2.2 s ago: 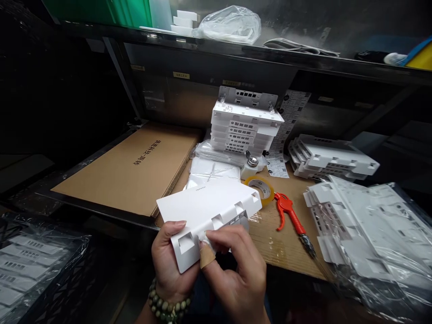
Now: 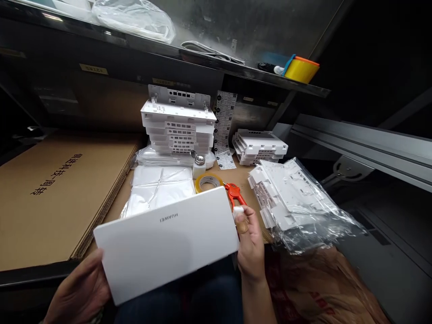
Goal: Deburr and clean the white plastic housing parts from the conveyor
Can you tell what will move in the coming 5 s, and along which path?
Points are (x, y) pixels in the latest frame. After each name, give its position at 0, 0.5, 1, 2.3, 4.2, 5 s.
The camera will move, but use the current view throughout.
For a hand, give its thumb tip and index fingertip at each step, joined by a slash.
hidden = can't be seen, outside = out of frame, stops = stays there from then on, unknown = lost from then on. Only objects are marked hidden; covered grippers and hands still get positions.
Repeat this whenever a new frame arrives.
white plastic router housing: (169, 245) (164, 247) (164, 247) (156, 214) hidden (176, 270)
small white wipe: (238, 212) (255, 212) (211, 224) (126, 292) (218, 198) (131, 222)
left hand: (121, 250)/(127, 228) (147, 260)/(150, 250) (149, 267)/(159, 259) (129, 203)/(130, 185) unknown
right hand: (240, 214)/(236, 212) (256, 213)/(255, 208) (214, 228)/(210, 220) (147, 290)/(134, 287) (221, 201)/(217, 196) (139, 226)/(129, 220)

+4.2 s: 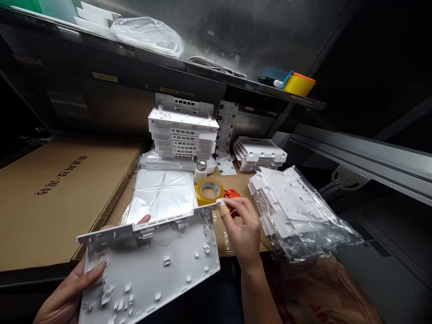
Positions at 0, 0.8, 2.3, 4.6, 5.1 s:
white plastic router housing: hidden (178, 275) (160, 272) hidden hidden
orange air blow gun: (232, 194) (232, 194) (232, 194) outside (212, 267)
small white wipe: (220, 203) (138, 225) (163, 221) hidden hidden
right hand: (223, 207)/(220, 202) (146, 230)/(137, 223) (173, 222)/(165, 218) outside (212, 266)/(207, 256)

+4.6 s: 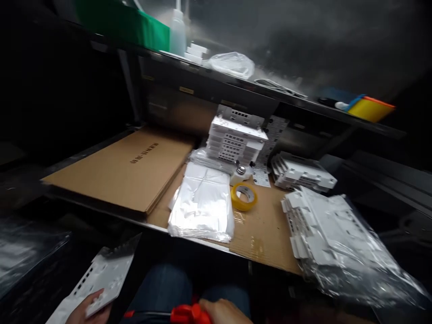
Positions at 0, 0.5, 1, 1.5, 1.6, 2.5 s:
white plastic router housing: hidden hidden hidden (262, 241) (266, 243) (278, 258)
orange air blow gun: (186, 314) (248, 253) (279, 206) (279, 206) (279, 206) hidden
right hand: outside/(198, 321) (245, 255)/(238, 247) (266, 217)/(255, 218) (305, 250)/(285, 239) (311, 254)/(291, 241) (316, 268)/(297, 256)

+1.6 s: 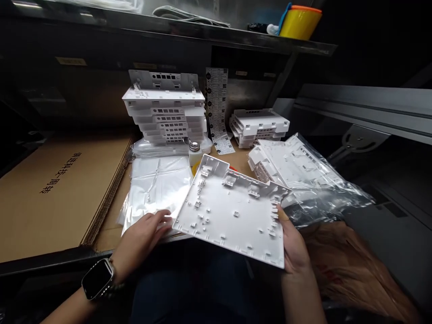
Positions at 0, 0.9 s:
white plastic router housing: (234, 212) (249, 219)
clear plastic bag: (157, 191) (159, 200)
left hand: (169, 227)/(169, 215) (164, 212)/(159, 204)
right hand: (273, 204)/(256, 199) (280, 214)/(265, 209)

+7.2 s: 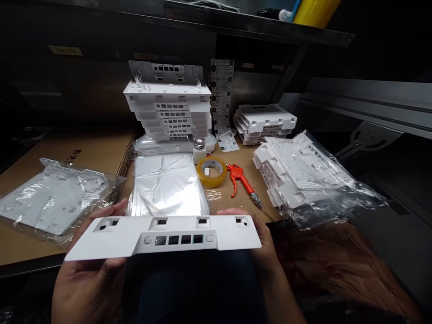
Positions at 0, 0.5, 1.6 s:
white plastic router housing: (165, 236) (178, 241) (182, 219)
right hand: (232, 229)/(227, 215) (237, 227)/(234, 211) (259, 224)/(247, 206)

